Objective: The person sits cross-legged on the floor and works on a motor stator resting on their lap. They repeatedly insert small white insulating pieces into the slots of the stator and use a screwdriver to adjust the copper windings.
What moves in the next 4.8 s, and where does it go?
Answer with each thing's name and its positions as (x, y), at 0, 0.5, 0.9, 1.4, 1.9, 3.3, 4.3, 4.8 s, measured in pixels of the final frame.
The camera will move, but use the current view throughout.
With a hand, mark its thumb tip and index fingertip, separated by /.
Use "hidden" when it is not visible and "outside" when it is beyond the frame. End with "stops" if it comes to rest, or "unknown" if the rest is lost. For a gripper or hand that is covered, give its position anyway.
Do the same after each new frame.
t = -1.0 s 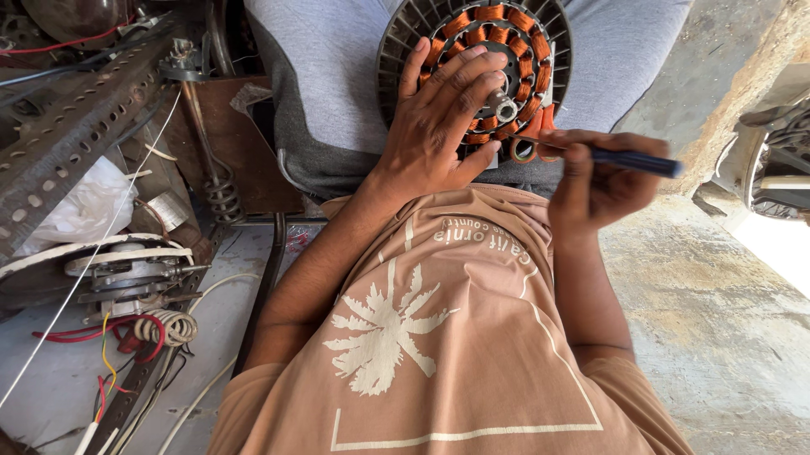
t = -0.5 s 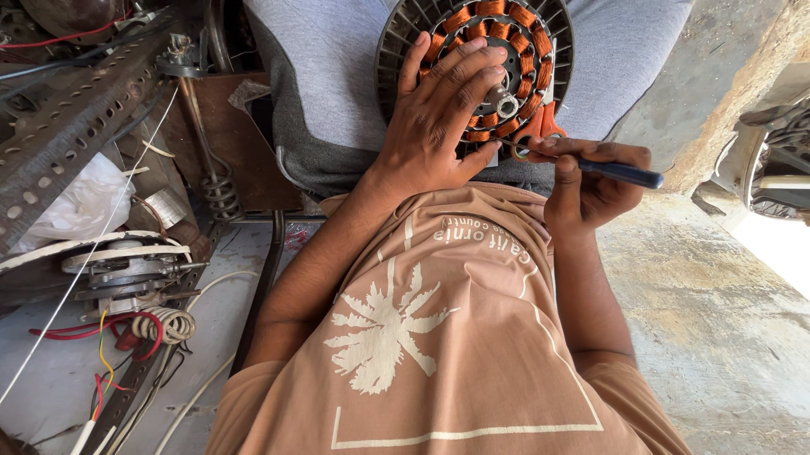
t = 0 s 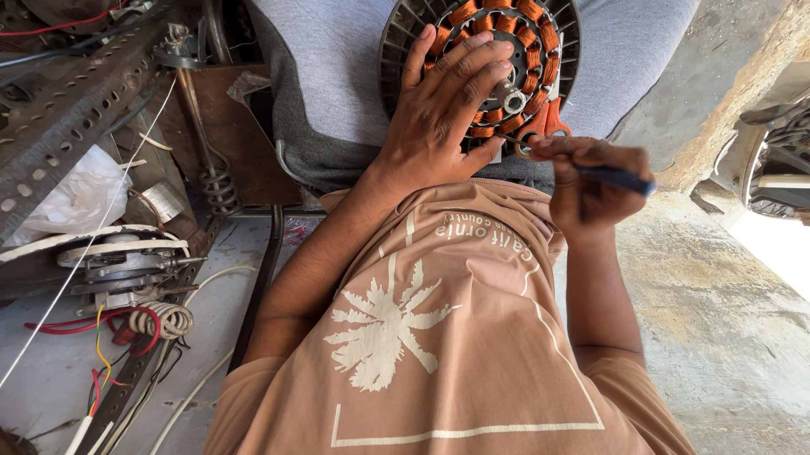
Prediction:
motor stator with copper windings: (494, 68) (493, 70) (496, 73) (488, 127) (469, 75) (501, 73) (507, 82) (493, 84)
blue-handled screwdriver: (582, 167) (585, 152) (671, 152) (693, 148) (658, 27) (704, 123) (567, 186) (676, 103)
left hand: (506, 137)/(505, 64) (507, 138)/(506, 68) (516, 128)/(512, 74) (508, 36)/(520, 71) (447, 33)/outside (479, 93)/(463, 50) (480, 79)/(466, 16) (444, 84)/(431, 37)
right hand: (562, 149)/(592, 150) (571, 136)/(597, 139) (668, 148)/(695, 142) (690, 152)/(695, 128) (688, 27)/(662, 13) (704, 119)/(696, 111) (562, 153)/(570, 166) (643, 87)/(656, 90)

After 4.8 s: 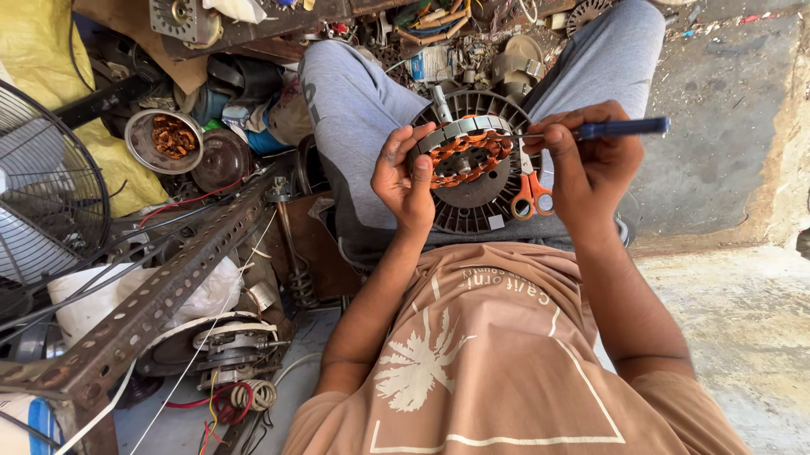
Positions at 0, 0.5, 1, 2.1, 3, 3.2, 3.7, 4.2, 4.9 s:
blue-handled screwdriver: (585, 130) (566, 115) (579, 164) (575, 132) (572, 151) (590, 143) (546, 140) (579, 142) (570, 156)
left hand: (423, 158)/(410, 131) (473, 133)/(472, 97) (433, 151)/(429, 132) (435, 147)/(439, 126) (439, 143)/(433, 112) (468, 132)/(467, 92) (442, 145)/(443, 123) (437, 146)/(431, 115) (432, 151)/(428, 130)
right hand: (554, 126)/(568, 125) (534, 120)/(544, 118) (551, 153)/(564, 153) (535, 136)/(549, 135) (535, 143)/(547, 142) (557, 140)/(568, 139) (506, 143)/(519, 138) (540, 140)/(555, 136) (531, 145)/(552, 148)

